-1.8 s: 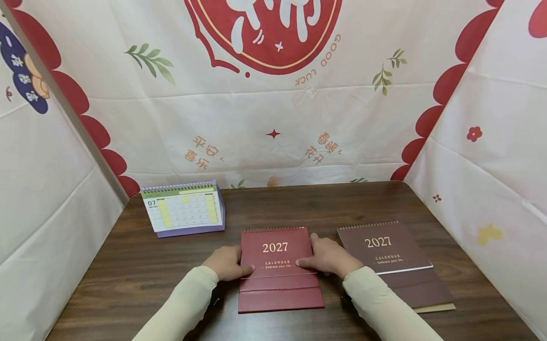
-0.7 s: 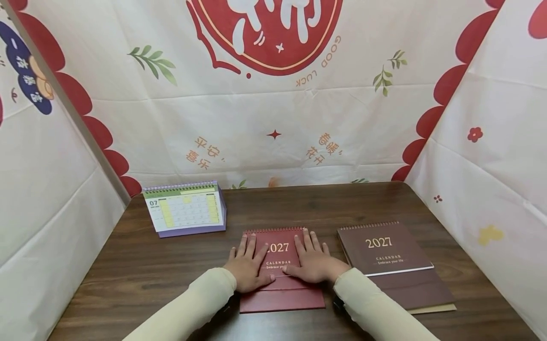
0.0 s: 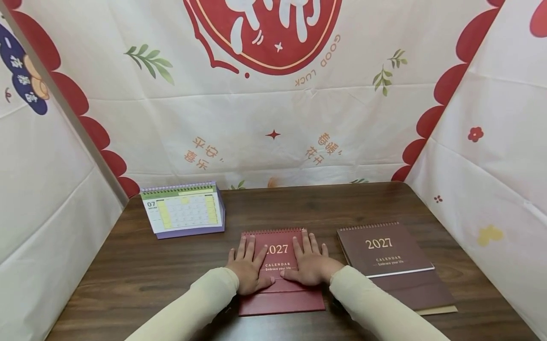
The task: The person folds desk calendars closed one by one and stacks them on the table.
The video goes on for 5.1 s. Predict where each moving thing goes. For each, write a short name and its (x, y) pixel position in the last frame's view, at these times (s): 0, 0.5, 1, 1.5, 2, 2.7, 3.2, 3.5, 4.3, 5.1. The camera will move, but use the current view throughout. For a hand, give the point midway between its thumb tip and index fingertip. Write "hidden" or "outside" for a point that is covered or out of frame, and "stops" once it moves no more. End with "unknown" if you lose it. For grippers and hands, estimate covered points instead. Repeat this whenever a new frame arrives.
red 2027 desk calendar: (279, 271) (279, 271) (280, 270) (279, 270) (278, 260) (301, 253) (366, 254) (386, 258) (390, 262) (390, 261)
right hand: (296, 254) (296, 254) (312, 239) (315, 253) (319, 242) (342, 229) (397, 229) (417, 236) (419, 242) (389, 206)

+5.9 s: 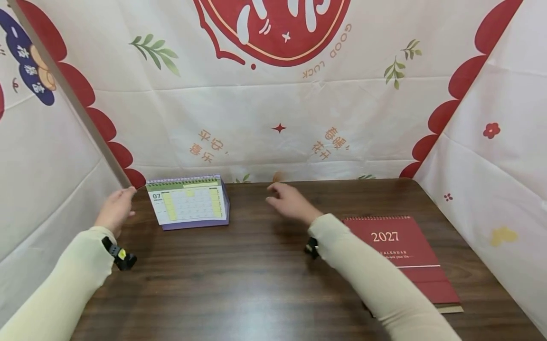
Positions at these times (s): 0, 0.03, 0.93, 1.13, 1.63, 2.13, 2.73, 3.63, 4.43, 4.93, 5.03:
left hand: (143, 187) (144, 189) (168, 200) (168, 200) (172, 193) (173, 188) unknown
right hand: (276, 193) (270, 194) (228, 200) (228, 204) (228, 213) (221, 219) (217, 226) (214, 230) (220, 215) (217, 201) (215, 202)

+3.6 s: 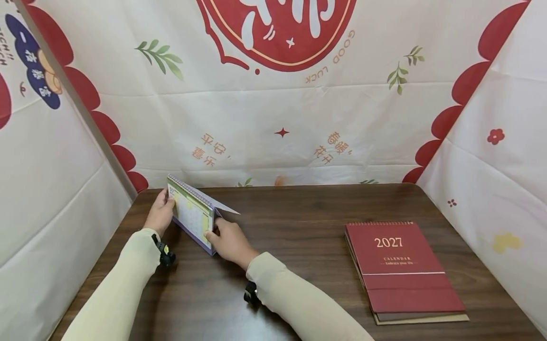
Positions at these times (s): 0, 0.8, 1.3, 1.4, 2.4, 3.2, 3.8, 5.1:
right hand: (217, 234) (223, 219) (219, 205) (218, 206) (214, 206) (212, 202) (213, 206) (211, 200)

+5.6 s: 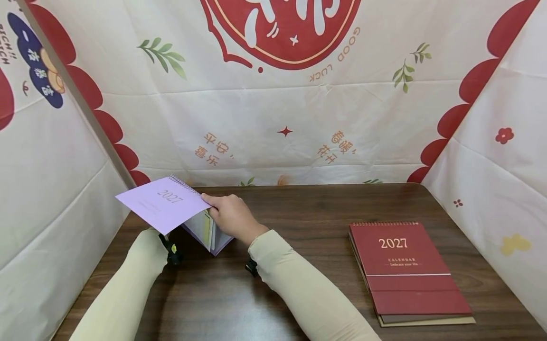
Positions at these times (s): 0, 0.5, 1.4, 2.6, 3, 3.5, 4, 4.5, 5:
right hand: (213, 200) (213, 201) (212, 202) (211, 204) (217, 209) (220, 220) (221, 220) (225, 218) (221, 227)

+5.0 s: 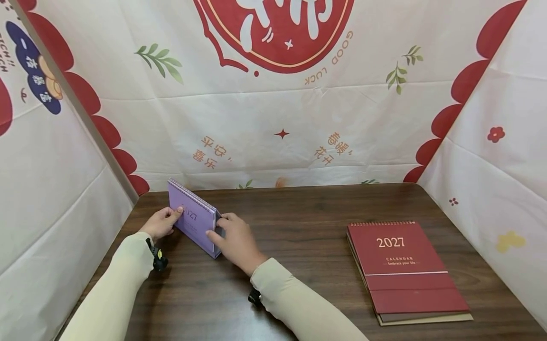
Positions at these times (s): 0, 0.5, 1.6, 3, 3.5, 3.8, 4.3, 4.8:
purple 2027 desk calendar: (194, 219) (195, 218) (231, 207) (281, 216) (282, 220) (283, 222) (280, 225) (277, 228)
left hand: (187, 214) (186, 214) (207, 211) (254, 224) (255, 224) (254, 223) stops
right hand: (219, 229) (221, 227) (273, 205) (325, 212) (328, 205) (328, 206) (324, 204) (321, 207)

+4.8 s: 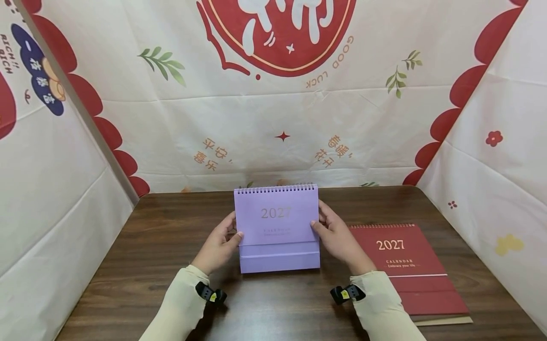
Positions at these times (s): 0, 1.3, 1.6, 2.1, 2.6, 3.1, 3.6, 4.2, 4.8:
purple 2027 desk calendar: (278, 229) (282, 245) (282, 246) (282, 250) stops
left hand: (252, 222) (259, 236) (259, 240) (257, 244) (259, 246) (259, 239) (283, 239) (284, 243) (283, 244)
right hand: (321, 209) (321, 226) (321, 229) (319, 237) (320, 239) (322, 227) (301, 233) (299, 237) unknown

